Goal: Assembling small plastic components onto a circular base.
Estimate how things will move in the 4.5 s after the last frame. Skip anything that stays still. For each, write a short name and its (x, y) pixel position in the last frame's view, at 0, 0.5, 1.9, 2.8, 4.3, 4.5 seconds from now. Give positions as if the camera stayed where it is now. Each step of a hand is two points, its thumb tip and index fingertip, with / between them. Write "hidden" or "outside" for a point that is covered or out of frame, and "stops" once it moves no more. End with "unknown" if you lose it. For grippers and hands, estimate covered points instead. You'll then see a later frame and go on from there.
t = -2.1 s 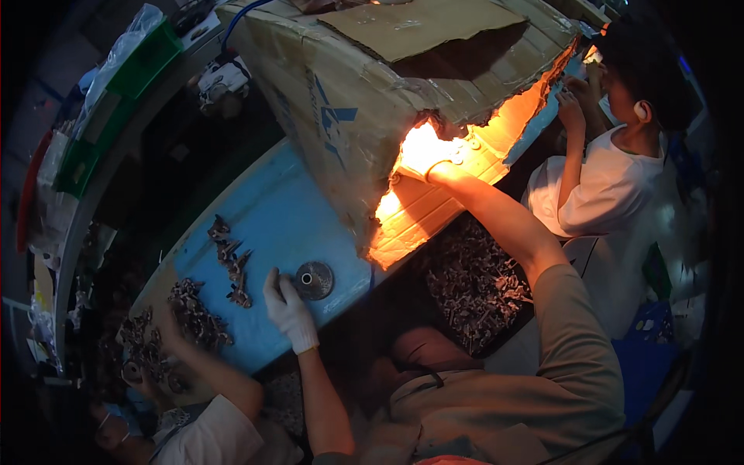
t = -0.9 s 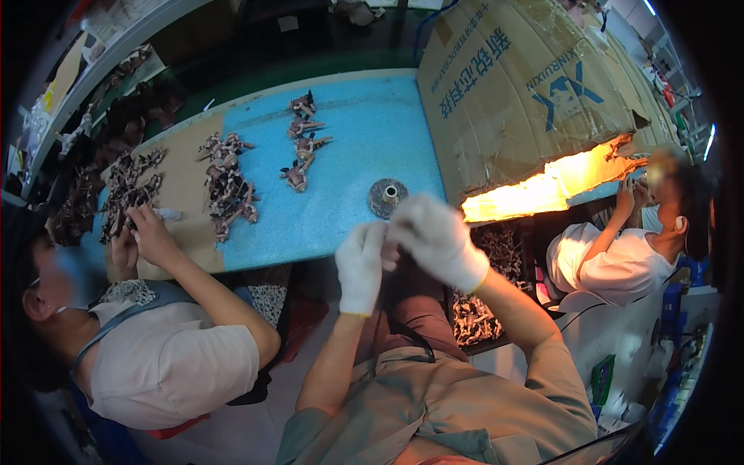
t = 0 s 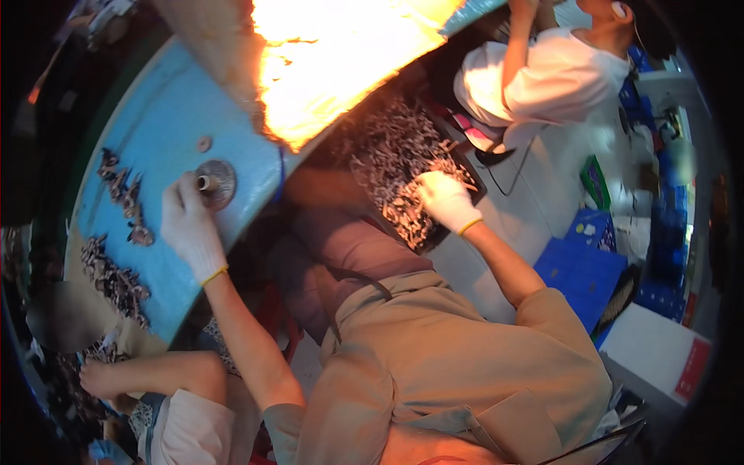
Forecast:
pink and black plastic figurine: hidden hidden (439, 194) (249, 204) hidden hidden
left hand: (187, 180)/(188, 180) (191, 188)/(190, 184) (211, 178)/(215, 191) (249, 231)/(252, 202) (226, 179)/(217, 165) (175, 173)/(176, 154)
right hand: (419, 191)/(419, 184) (419, 197)/(425, 183) (439, 203)/(443, 191) (247, 197)/(238, 178) (200, 180)/(214, 154) (217, 172)/(227, 151)

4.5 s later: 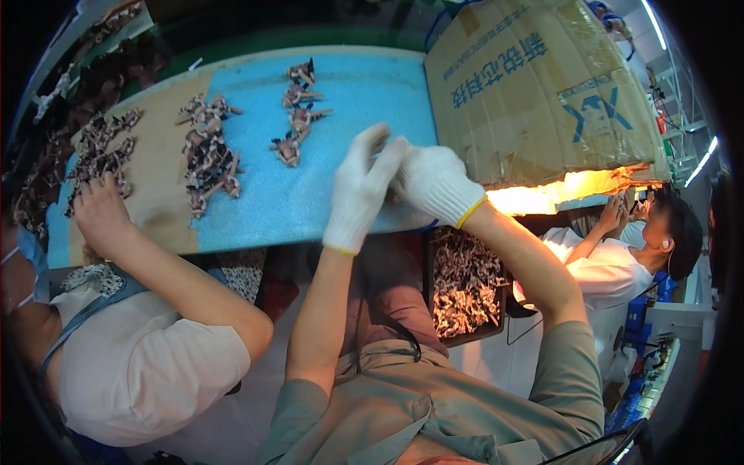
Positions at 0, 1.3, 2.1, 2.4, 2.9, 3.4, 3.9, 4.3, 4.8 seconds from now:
pink and black plastic figurine: hidden (398, 193) (419, 230) (415, 235) (292, 150) (302, 152) stops
pink and black plastic figurine: hidden hidden hidden hidden hidden hidden (488, 289) (456, 276) (404, 175)
left hand: (390, 145)/(385, 132) (386, 174)/(405, 188) (423, 238)/(414, 222) (417, 230)/(419, 230) (298, 148)/(270, 141) (394, 149)/(378, 144) (381, 169)/(374, 169) (390, 168)/(384, 170) (386, 166)/(384, 167)
right hand: (394, 173)/(409, 168) (414, 164)/(412, 164) (422, 222)/(421, 214) (429, 217)/(427, 202) (418, 265)/(415, 252) (486, 310)/(492, 307) (475, 291)/(484, 291) (453, 277)/(456, 262) (401, 179)/(413, 160)

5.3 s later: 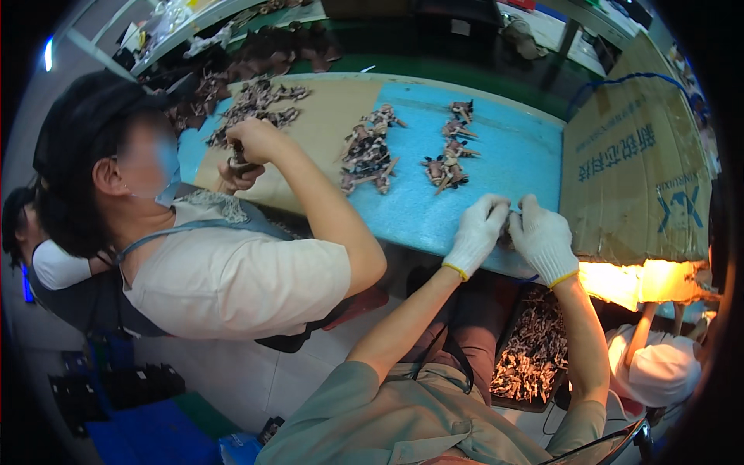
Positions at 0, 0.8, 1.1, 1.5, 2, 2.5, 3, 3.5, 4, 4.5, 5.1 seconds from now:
pink and black plastic figurine: (511, 219) (513, 226) (514, 229) (528, 260) (497, 301) (446, 252) (390, 203) stops
left hand: (505, 206)/(506, 203) (520, 187)/(524, 193) (509, 207)/(517, 227) (526, 243)/(523, 247) (491, 301)/(480, 289) (500, 287)/(499, 277) (451, 199)/(443, 188) (432, 159)/(431, 152) (498, 212)/(502, 213) (509, 199)/(505, 200) (520, 204)/(516, 195)
right hand: (514, 215)/(527, 209) (511, 221)/(514, 216) (527, 204)/(526, 207) (549, 239)/(539, 237) (509, 281)/(503, 288) (511, 277)/(513, 269) (613, 235)/(610, 234) (613, 251)/(614, 248) (505, 235)/(506, 218) (529, 368)/(533, 362) (561, 376)/(557, 375)

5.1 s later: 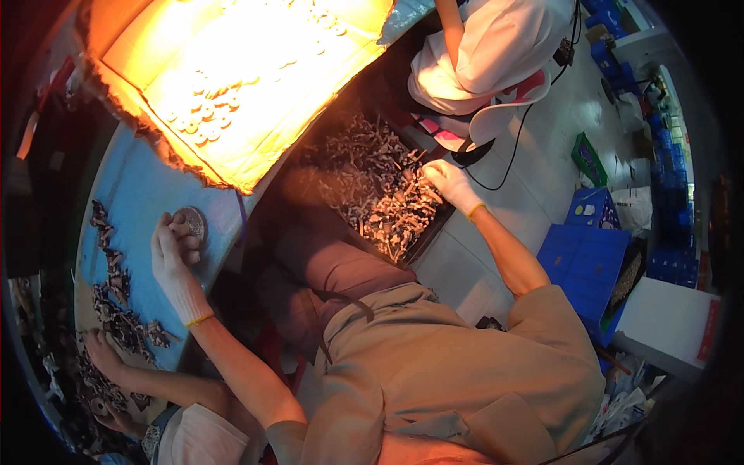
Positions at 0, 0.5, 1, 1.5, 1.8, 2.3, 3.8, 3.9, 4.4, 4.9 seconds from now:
pink and black plastic figurine: (425, 172) (170, 224) (168, 241) (167, 257) (166, 266) hidden hidden hidden hidden hidden
pink and black plastic figurine: hidden hidden hidden hidden hidden hidden hidden hidden (278, 222) (223, 246)
left hand: (167, 225)/(169, 212) (198, 233)/(191, 223) (158, 244)/(156, 226) (163, 264)/(181, 240) (158, 276)/(154, 260) (168, 266)/(158, 259) (173, 237)/(174, 228) (174, 235)/(175, 228) (190, 229)/(182, 219) (181, 241)/(173, 225)
right hand: (426, 168)/(426, 169) (161, 233)/(165, 205) (178, 230)/(175, 216) (188, 269)/(174, 254) (179, 275)/(173, 243) (276, 78)/(273, 71) (346, 165)/(337, 153) (339, 159)/(330, 150) (272, 217)/(269, 200) (178, 233)/(173, 208)

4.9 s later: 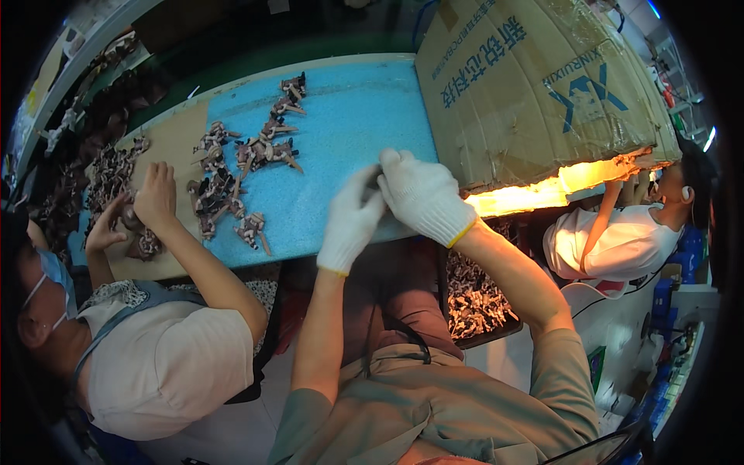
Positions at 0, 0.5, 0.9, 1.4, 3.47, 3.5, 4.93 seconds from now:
pink and black plastic figurine: (409, 226) (354, 201) (310, 182) (306, 166) stops
pink and black plastic figurine: hidden hidden hidden hidden (425, 191) (419, 180) (398, 223)
left hand: (383, 188)/(378, 169) (374, 153)/(372, 143) (298, 182)/(314, 179) (358, 190)/(344, 174) (391, 190)/(381, 175) (392, 190)/(382, 175) (400, 227)/(401, 216)
right hand: (385, 180)/(394, 159) (381, 185)/(382, 167) (407, 228)/(410, 218) (504, 144)/(507, 138) (415, 201)/(426, 187) (409, 191)/(422, 178) (409, 217)/(413, 203)

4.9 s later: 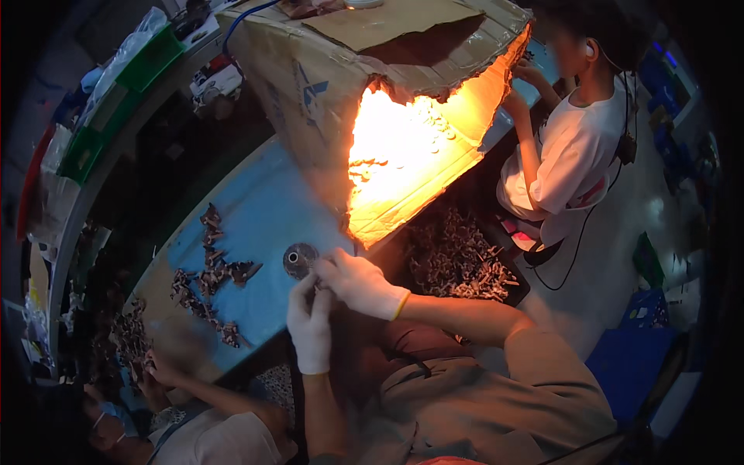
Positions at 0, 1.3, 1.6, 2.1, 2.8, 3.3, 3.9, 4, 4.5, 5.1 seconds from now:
pink and black plastic figurine: (321, 281) (252, 278) stops
pink and black plastic figurine: hidden hidden hidden hidden hidden hidden hidden hidden (463, 248) (308, 240)
left hand: (313, 287)/(316, 277) (277, 267)/(273, 260) (281, 265)/(277, 258) (286, 273)/(297, 265) (293, 272)/(300, 264) (290, 259)/(294, 251) (285, 249)/(292, 248) (285, 250)/(291, 250) (281, 254)/(282, 248) (309, 261)/(300, 248)
right hand: (314, 277)/(321, 261) (383, 148)/(389, 143) (395, 155)/(397, 151) (304, 274)/(295, 261) (302, 261)/(302, 258) (306, 233)/(309, 229) (460, 259)/(462, 248) (457, 250)/(462, 238) (467, 254)/(467, 244) (300, 250)/(306, 227)

